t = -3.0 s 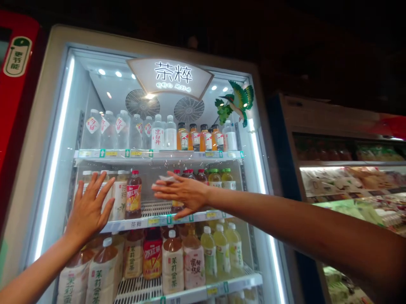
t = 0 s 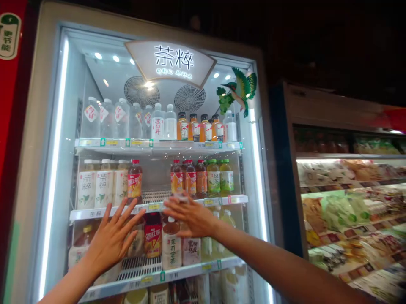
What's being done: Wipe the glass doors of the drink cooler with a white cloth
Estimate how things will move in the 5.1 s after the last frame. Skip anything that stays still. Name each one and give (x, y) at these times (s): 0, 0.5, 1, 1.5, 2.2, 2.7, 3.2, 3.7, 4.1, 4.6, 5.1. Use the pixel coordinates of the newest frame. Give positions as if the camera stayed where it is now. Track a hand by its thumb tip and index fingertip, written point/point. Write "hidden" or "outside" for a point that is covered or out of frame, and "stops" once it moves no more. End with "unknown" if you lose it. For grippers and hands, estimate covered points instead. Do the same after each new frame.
white cloth: (181, 198) (242, 176) (249, 173) (209, 169) (236, 254) (235, 278) (237, 290) outside outside outside outside
left hand: (140, 231)/(145, 210) (194, 216)/(206, 199) (185, 213)/(196, 196) (146, 232)/(155, 211) (177, 282)/(189, 258) outside/(186, 287) outside outside outside outside outside
right hand: (174, 229)/(163, 203) (213, 198)/(225, 174) (218, 185)/(234, 166) (179, 201)/(187, 173) (215, 276)/(217, 245) (209, 303)/(217, 267) (206, 302)/(221, 272) outside outside outside outside

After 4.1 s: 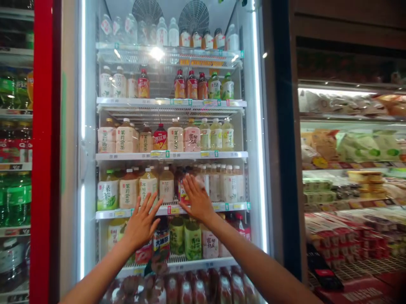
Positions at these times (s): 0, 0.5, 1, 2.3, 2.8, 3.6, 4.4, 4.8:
white cloth: (199, 182) (191, 225) (209, 213) (156, 192) (155, 198) (150, 179) (168, 194) (175, 200)
left hand: (161, 217)/(164, 199) (165, 210)/(165, 192) (187, 223)/(191, 205) (139, 211)/(138, 195) (137, 217)/(136, 202) stops
right hand: (179, 205)/(184, 183) (178, 244)/(174, 221) (189, 224)/(197, 202) (151, 215)/(143, 190) (149, 221)/(139, 197) (142, 208)/(135, 180) (144, 226)/(150, 200) (149, 227)/(159, 203)

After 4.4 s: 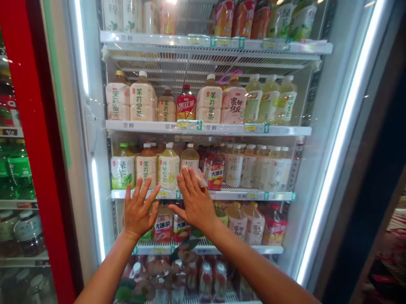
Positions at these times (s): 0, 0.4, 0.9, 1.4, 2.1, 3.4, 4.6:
white cloth: (200, 178) (209, 186) (230, 191) (190, 209) (199, 172) (199, 172) (221, 195)
right hand: (168, 214)/(177, 184) (175, 215)/(189, 189) (190, 216)/(206, 190) (169, 242)/(168, 210) (179, 218)/(172, 190) (187, 195)/(176, 190) (204, 227)/(202, 200)

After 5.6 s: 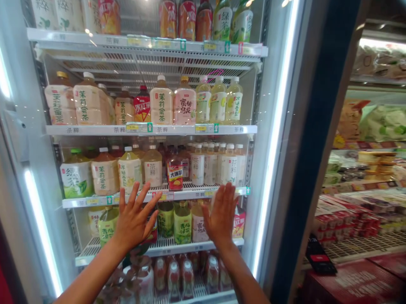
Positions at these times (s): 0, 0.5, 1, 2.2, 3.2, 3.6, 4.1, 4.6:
white cloth: (232, 198) (202, 215) (202, 216) (196, 211) (201, 215) (181, 182) (130, 157) (110, 141)
left hand: (157, 212)/(161, 195) (163, 208)/(167, 191) (163, 207)/(167, 191) (162, 208)/(168, 192) (161, 211)/(166, 193) (152, 216)/(158, 195) (100, 181)/(98, 156) (83, 184)/(76, 161)
right hand: (200, 209)/(220, 192) (173, 216)/(187, 198) (170, 218)/(186, 198) (169, 219)/(183, 202) (184, 227)/(190, 204) (167, 198)/(169, 169) (122, 189)/(113, 150) (104, 184)/(89, 150)

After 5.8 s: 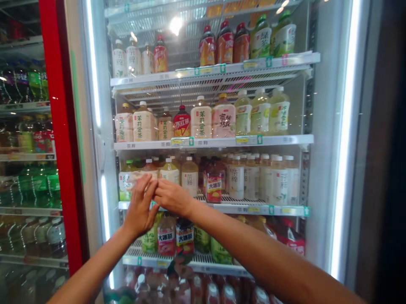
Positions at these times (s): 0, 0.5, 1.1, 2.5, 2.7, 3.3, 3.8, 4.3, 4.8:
white cloth: (151, 182) (176, 186) hidden (194, 233) (190, 233) (179, 233) (160, 229) (155, 203) (179, 208)
left hand: (156, 203)/(156, 184) (183, 202)/(194, 188) (198, 192)/(205, 172) (216, 238)/(220, 220) (204, 218)/(204, 200) (181, 225)/(179, 210) (164, 226)/(156, 209) (166, 219)/(156, 195) (191, 230)/(180, 202)
right hand: (151, 198)/(150, 196) (237, 220)/(226, 200) (235, 221)/(226, 201) (229, 225)/(236, 207) (229, 225)/(235, 208) (199, 229)/(205, 213) stops

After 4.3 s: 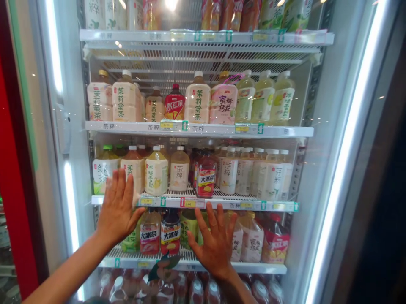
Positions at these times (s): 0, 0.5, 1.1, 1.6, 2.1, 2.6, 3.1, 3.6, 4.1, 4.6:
white cloth: (133, 198) (164, 204) (164, 226) (229, 195) (237, 162) (209, 203) (181, 184) (160, 200) (142, 234) (128, 257)
left hand: (147, 219)/(134, 189) (177, 231)/(166, 197) (195, 247)/(197, 217) (250, 239)/(265, 210) (263, 221)/(276, 185) (219, 229)/(237, 197) (204, 230)/(215, 198) (171, 219)/(167, 194) (167, 254)/(164, 236) (148, 251)/(143, 237)
right hand: (189, 228)/(196, 211) (188, 229)/(196, 210) (204, 231)/(206, 210) (277, 205)/(302, 186) (292, 206)/(328, 191) (277, 206)/(310, 189) (251, 221)/(277, 200) (206, 229)/(227, 210) (203, 256)/(205, 239) (204, 257)/(203, 239)

